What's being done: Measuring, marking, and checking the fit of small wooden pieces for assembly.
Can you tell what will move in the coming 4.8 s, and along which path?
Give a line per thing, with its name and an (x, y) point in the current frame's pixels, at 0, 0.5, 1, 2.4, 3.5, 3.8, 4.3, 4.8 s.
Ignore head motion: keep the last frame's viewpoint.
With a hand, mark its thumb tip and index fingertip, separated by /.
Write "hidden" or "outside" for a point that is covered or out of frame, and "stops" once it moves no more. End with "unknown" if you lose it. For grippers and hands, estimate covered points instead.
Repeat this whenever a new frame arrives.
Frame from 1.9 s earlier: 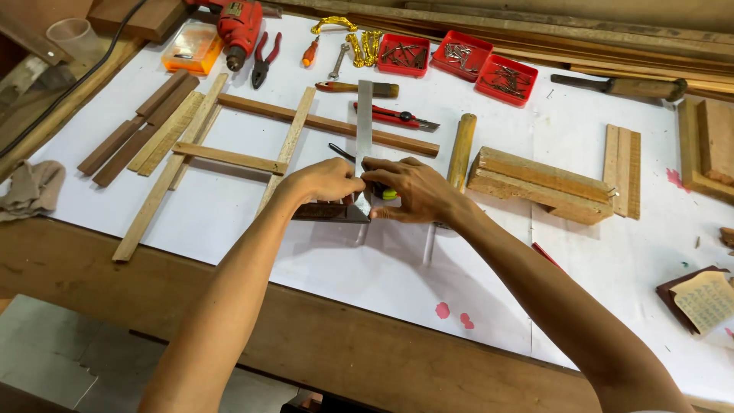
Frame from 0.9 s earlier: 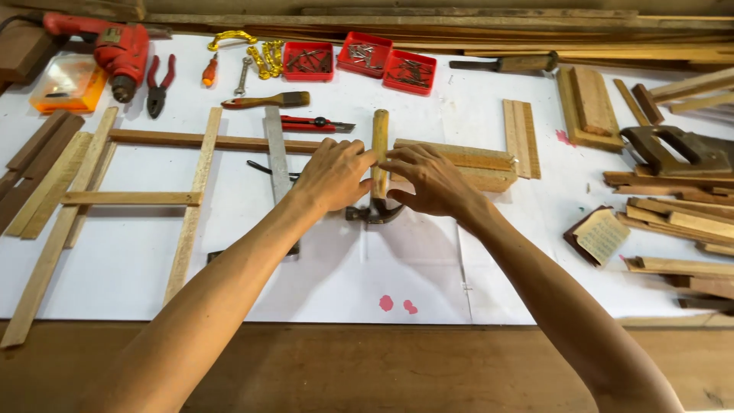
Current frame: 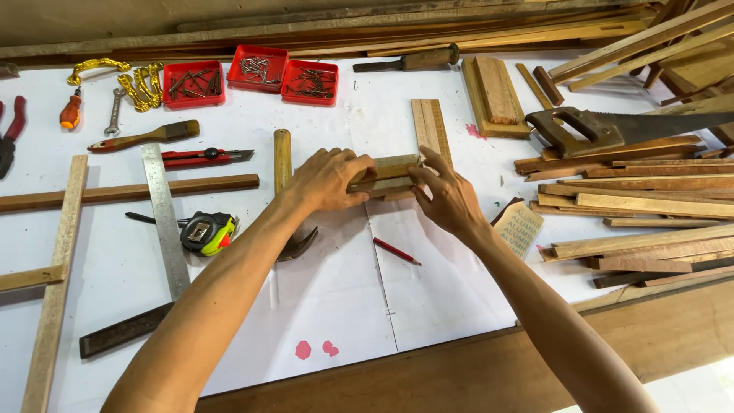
thick wooden block with nails at one end: (376, 181) (358, 166) (353, 186) (358, 184) stops
thin flat wooden strip: (381, 171) (364, 149) (356, 177) (356, 179) (343, 175) stops
folded sandpaper: (517, 227) (517, 227) (517, 227) (517, 227) (517, 227) (519, 228) (488, 186) (338, 176)
left hand: (365, 203)/(371, 172) (369, 184)/(350, 153) (354, 170)/(341, 147) (356, 179)/(340, 153) (480, 227)/(480, 201) (509, 229)/(511, 195) (480, 181)/(474, 169) (335, 161)/(311, 130)
right hand: (415, 190)/(414, 170) (371, 170)/(376, 149) (368, 171)/(385, 139) (358, 169)/(355, 139) (503, 262)/(524, 193) (507, 263)/(530, 190) (487, 233)/(512, 148) (336, 225)/(324, 131)

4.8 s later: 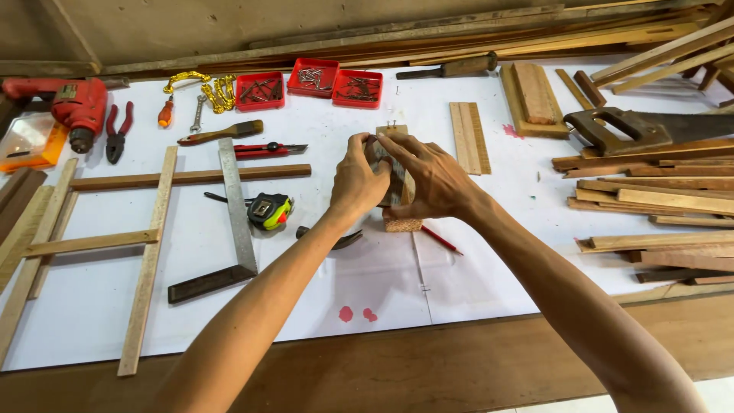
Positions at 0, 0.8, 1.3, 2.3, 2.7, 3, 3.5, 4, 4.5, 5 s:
folded sandpaper: (390, 174) (391, 180) (395, 185) (396, 172) (398, 187) (398, 156) (394, 170) (381, 170) (385, 152) (388, 151)
left hand: (387, 162)/(367, 136) (398, 169)/(378, 155) (402, 172)/(385, 162) (401, 160)/(381, 152) (404, 172)/(387, 163) (403, 143)/(389, 134) (402, 157)/(380, 148) (395, 158)/(376, 159) (401, 145)/(383, 146) (398, 139)/(382, 140)
right hand: (388, 217)/(380, 134) (403, 223)/(402, 147) (407, 218)/(405, 143) (411, 215)/(413, 146) (410, 217)/(408, 153) (415, 217)/(421, 141) (414, 213)/(422, 145) (412, 192)/(412, 136) (411, 187)/(410, 134) (409, 184)/(410, 133)

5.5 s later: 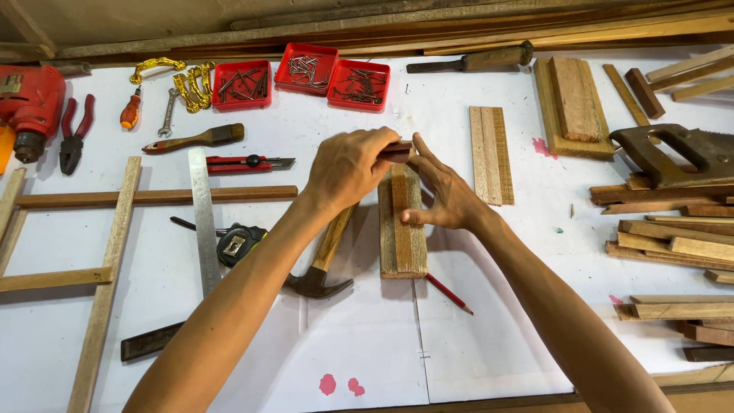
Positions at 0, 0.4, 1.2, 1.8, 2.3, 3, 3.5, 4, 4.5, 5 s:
folded sandpaper: (393, 151) (377, 199) (388, 179) (396, 193) (395, 220) (391, 201) (395, 230) (397, 185) (392, 270) (391, 251)
left hand: (393, 157)/(391, 147) (378, 211)/(393, 197) (384, 181)/(392, 171) (388, 195)/(393, 186) (381, 220)/(387, 214) (379, 196)/(384, 192) (381, 233)/(390, 223) (383, 180)/(391, 176) (381, 274)/(385, 260) (380, 253)/(382, 246)
right hand: (404, 220)/(408, 152) (405, 231)/(402, 152) (402, 234)/(404, 148) (400, 233)/(401, 147) (399, 230)/(398, 195) (398, 207)/(399, 198) (402, 238)/(403, 229) (403, 189)/(403, 182) (402, 279)/(398, 267) (396, 259)/(405, 251)

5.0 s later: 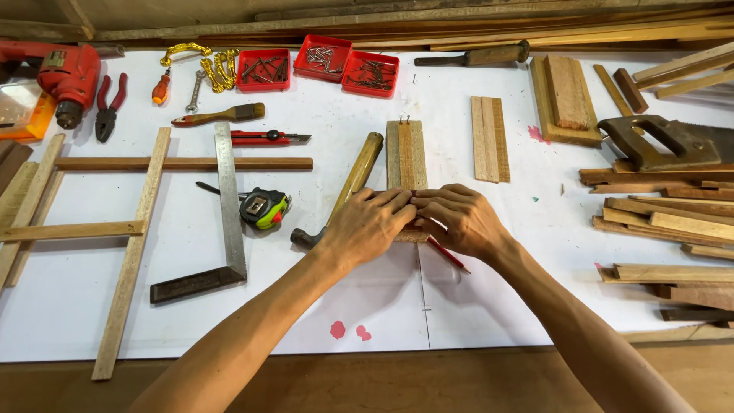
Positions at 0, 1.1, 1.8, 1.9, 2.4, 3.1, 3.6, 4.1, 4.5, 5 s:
folded sandpaper: (411, 216) (410, 200) (414, 162) (413, 173) (411, 221) (416, 151) (410, 193) (408, 205) (414, 151) (410, 168)
left hand: (401, 217)/(403, 212) (400, 205)/(404, 200) (399, 166)/(408, 159) (395, 177)/(404, 174) (399, 226)/(403, 219) (403, 154)/(407, 149) (393, 194)/(403, 188) (398, 209)/(404, 200) (402, 156)/(408, 148) (397, 171)/(404, 166)
right hand: (415, 223)/(423, 215) (418, 209)/(421, 202) (417, 174)/(415, 159) (416, 185)/(414, 172) (415, 231)/(418, 226) (420, 157)/(420, 150) (417, 200)/(417, 195) (415, 214)/(417, 206) (417, 157)/(420, 147) (414, 177)/(411, 163)

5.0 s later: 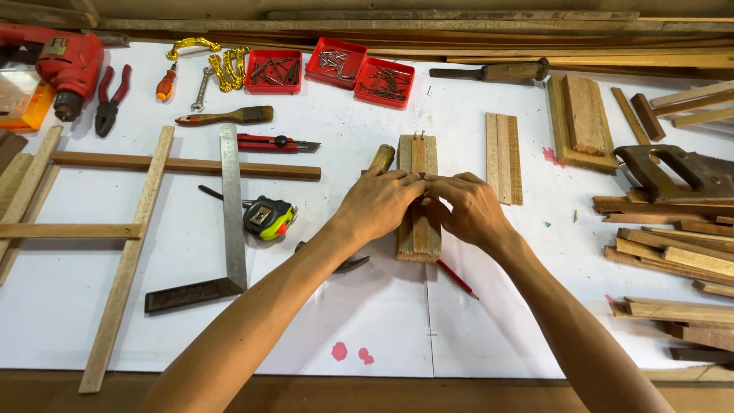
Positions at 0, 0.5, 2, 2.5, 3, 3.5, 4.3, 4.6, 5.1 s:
folded sandpaper: (421, 195) (417, 251) (426, 195) (410, 233) (415, 207) (419, 195) (532, 256) (520, 261) (498, 262)
left hand: (407, 198)/(415, 192) (401, 258)/(411, 254) (425, 234)/(420, 192) (404, 257)/(408, 237) (410, 221)/(413, 211) (416, 219)/(421, 199) (522, 298)/(531, 251) (515, 292)/(512, 255) (429, 212)/(423, 186)
right hand: (425, 205)/(422, 190) (420, 268)/(421, 261) (448, 199)/(446, 179) (427, 251)/(420, 235) (427, 219)/(422, 208) (439, 212)/(436, 200) (566, 289)/(557, 268) (548, 281)/(540, 264) (458, 214)/(449, 190)

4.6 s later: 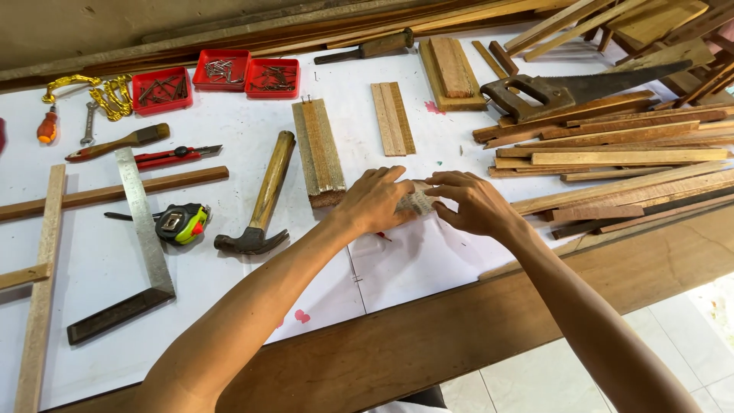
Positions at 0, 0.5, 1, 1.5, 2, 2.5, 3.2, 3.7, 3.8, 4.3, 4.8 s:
thin flat wooden strip: (318, 146) (318, 146) (311, 136) (311, 137) (293, 126) (247, 112) (254, 122) (242, 134) stops
folded sandpaper: (417, 200) (403, 206) stops
left hand: (413, 221)/(407, 194) (329, 174)/(321, 154) (332, 161)/(306, 152) (313, 159)/(310, 155) (284, 156)/(287, 162) (257, 139)/(256, 144) (254, 139)/(254, 143) (254, 142)/(246, 144) (254, 145)/(245, 137) (337, 184)/(330, 163) (379, 177)/(367, 145)
right hand: (436, 206)/(427, 194) (355, 171)/(343, 153) (342, 164)/(322, 145) (333, 181)/(311, 152) (312, 195)/(282, 153) (281, 155)/(246, 117) (277, 154)/(261, 139) (278, 147)/(259, 131) (282, 148)/(259, 127) (357, 176)/(343, 146) (408, 164)/(399, 129)

